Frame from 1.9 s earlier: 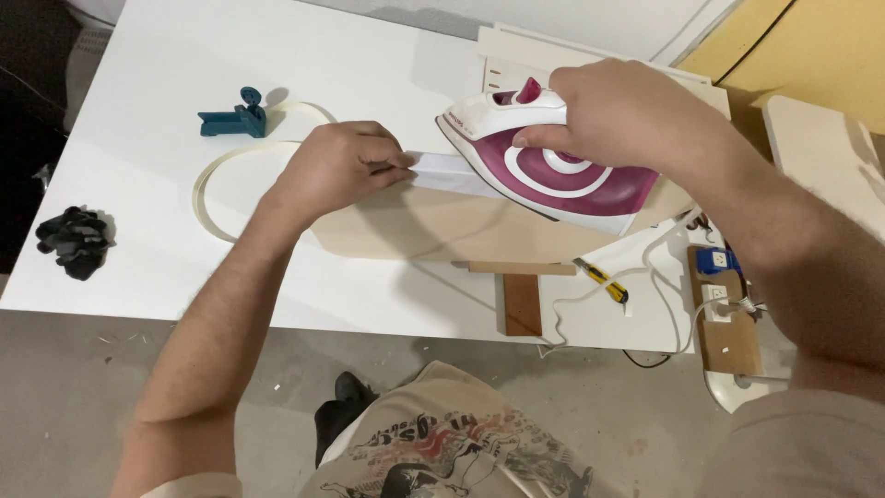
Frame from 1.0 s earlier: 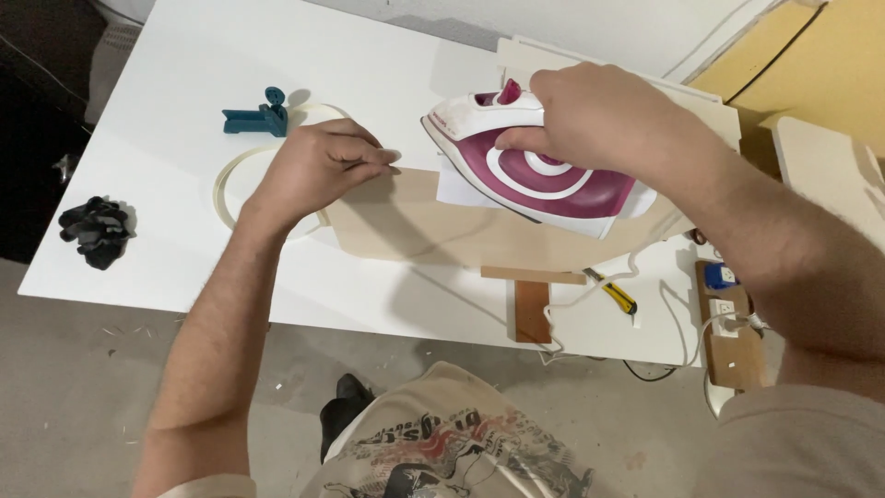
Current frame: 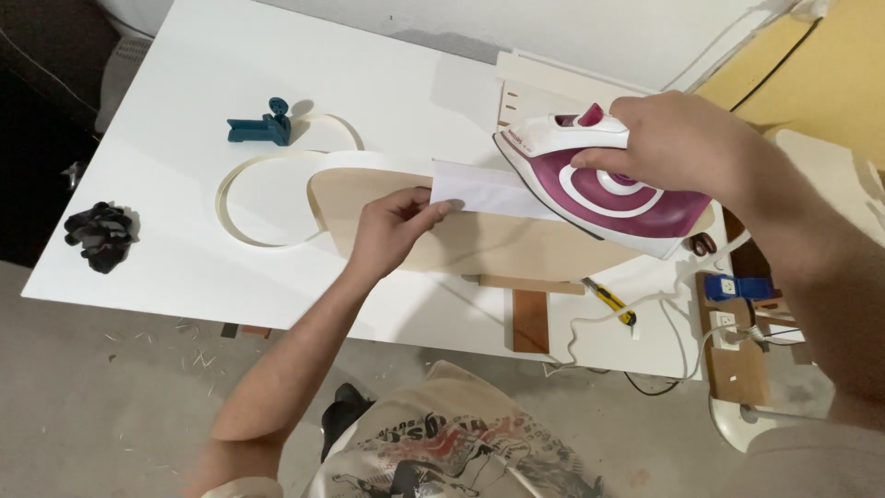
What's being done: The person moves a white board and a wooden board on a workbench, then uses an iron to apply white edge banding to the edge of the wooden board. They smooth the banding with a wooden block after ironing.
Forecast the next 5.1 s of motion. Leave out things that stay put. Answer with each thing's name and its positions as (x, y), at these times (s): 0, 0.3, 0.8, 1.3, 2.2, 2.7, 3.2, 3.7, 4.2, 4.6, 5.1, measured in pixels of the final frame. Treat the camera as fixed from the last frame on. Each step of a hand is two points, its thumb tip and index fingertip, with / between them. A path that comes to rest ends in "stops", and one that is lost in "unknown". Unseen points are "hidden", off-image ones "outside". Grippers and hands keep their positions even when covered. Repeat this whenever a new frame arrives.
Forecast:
purple and white clothes iron: (608, 184) (587, 181) (520, 169) (523, 168) (469, 165) (416, 154) (391, 149) (396, 152) (457, 164) (438, 157) (394, 152)
folded white paper sheet: (526, 195) (510, 192) (443, 183) (434, 183) (396, 182) (350, 177) (336, 183) (341, 184) (362, 180) (342, 177) (310, 184)
white edge banding strip: (394, 162) (394, 162) (394, 162) (345, 160) (312, 177) hidden hidden hidden hidden hidden hidden
left hand: (446, 203)/(417, 225) (426, 193)/(421, 216) (353, 181)/(344, 202) (324, 176)/(328, 168) (327, 184)/(326, 183) (338, 187)/(320, 195) (326, 193)/(323, 193) (327, 188)/(316, 197) (328, 190)/(314, 198) (331, 193)/(307, 199) (338, 198)/(314, 185)
right hand: (575, 158)/(623, 140) (552, 154)/(601, 136) (479, 143)/(539, 130) (484, 144)/(542, 129) (427, 139)/(485, 119) (367, 128)/(426, 108) (335, 128)/(393, 111) (349, 129)/(406, 105) (414, 140)/(468, 113) (393, 136)/(447, 110) (339, 133)/(398, 111)

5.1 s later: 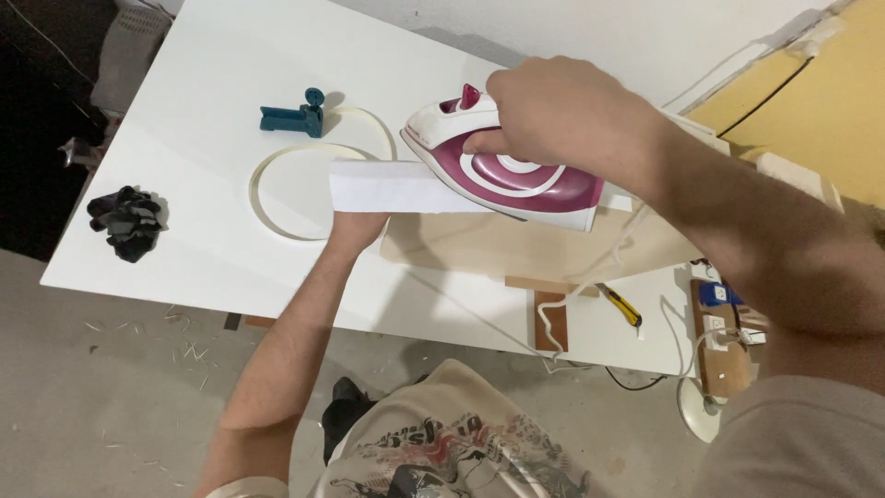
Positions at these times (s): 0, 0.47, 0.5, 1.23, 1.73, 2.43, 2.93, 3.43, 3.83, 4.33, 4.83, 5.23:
purple and white clothes iron: (507, 163) (542, 176) (544, 176) (850, 300) (698, 329) (670, 306) stops
folded white paper sheet: (429, 190) (438, 187) (434, 185) (418, 183) (431, 244) (444, 304) (602, 348) (612, 319) (620, 322) (482, 316) (475, 288) (475, 288)
small wooden block: hidden hidden hidden hidden hidden (643, 217) (631, 212) (652, 211) (650, 235) (613, 320) (523, 306) (641, 280)
left hand: (414, 199)/(387, 184) (418, 216)/(392, 178) (417, 218)/(391, 178) (346, 183)/(357, 190) unknown
right hand: (469, 144)/(523, 127) (521, 154)/(566, 139) (524, 154)/(568, 140) (883, 330)/outside (700, 336)/(708, 346) (646, 319)/(642, 324) (614, 223)/(626, 219) (623, 226)/(644, 219) (643, 242)/(642, 237) (578, 337)/(588, 312) (504, 336)/(503, 297) (598, 313)/(600, 246)

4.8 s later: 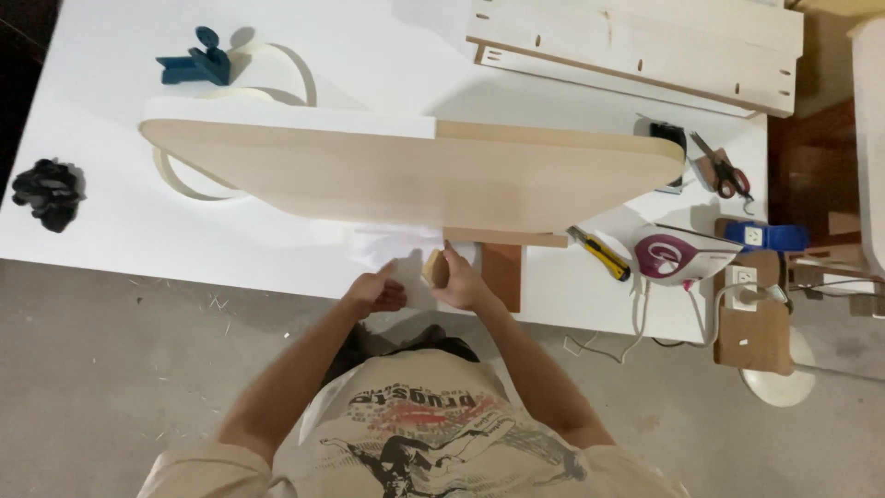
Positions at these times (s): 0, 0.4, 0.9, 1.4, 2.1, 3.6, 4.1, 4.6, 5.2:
small wooden block: (437, 268) (420, 248) (343, 108) (139, 99) (228, 124) (236, 98) (273, 108) (102, 97) (117, 104)
white edge banding strip: (277, 116) (277, 116) (289, 133) (260, 138) (271, 136) (276, 140) (280, 142) (260, 140) (266, 139)
left hand: (396, 264)/(399, 289) (169, 169)/(146, 147) (178, 137)/(163, 117) (172, 141)/(159, 119) (174, 141)/(160, 121) stops
right hand: (433, 301)/(442, 255) (438, 287)/(442, 195) (388, 168)/(389, 100) (223, 156)/(243, 96) (293, 172)/(317, 107) (299, 150)/(328, 101) (330, 164)/(358, 111) (198, 157)/(225, 97) (200, 160)/(235, 98)

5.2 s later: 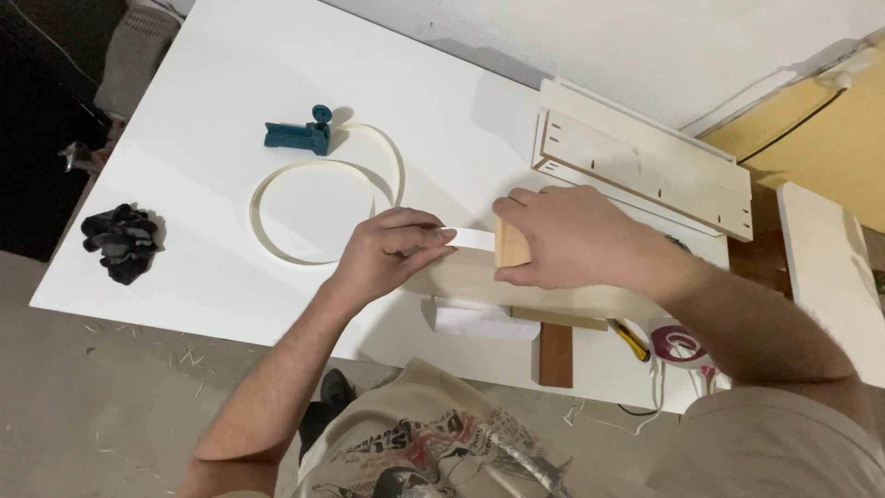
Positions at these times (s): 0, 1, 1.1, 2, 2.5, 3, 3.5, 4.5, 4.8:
small wooden block: (512, 242) (488, 234) (480, 234) (627, 269) (488, 238) (567, 256) (611, 382) (627, 377) (627, 377)
rounded wooden board: (534, 290) (534, 290) (534, 290) (534, 290) (534, 290) (534, 290) (534, 290) (550, 281) (534, 273)
white edge banding strip: (465, 238) (461, 238) (457, 238) (493, 240) (459, 232) (489, 238) (477, 225) (450, 225) (467, 222)
left hand: (447, 250)/(450, 238) (445, 249)/(447, 239) (445, 249)/(448, 239) (440, 244)/(443, 230) (443, 243)/(447, 230) (442, 243)/(442, 232) (387, 230)/(374, 224) (368, 259)/(360, 254) (378, 256)/(367, 259)
right hand: (494, 272)/(503, 219) (477, 270)/(479, 213) (472, 269)/(473, 211) (614, 294)/(619, 248) (486, 273)/(487, 216) (546, 278)/(567, 224) (615, 381)/(621, 376) (665, 304)/(703, 266) (643, 283)/(678, 273)

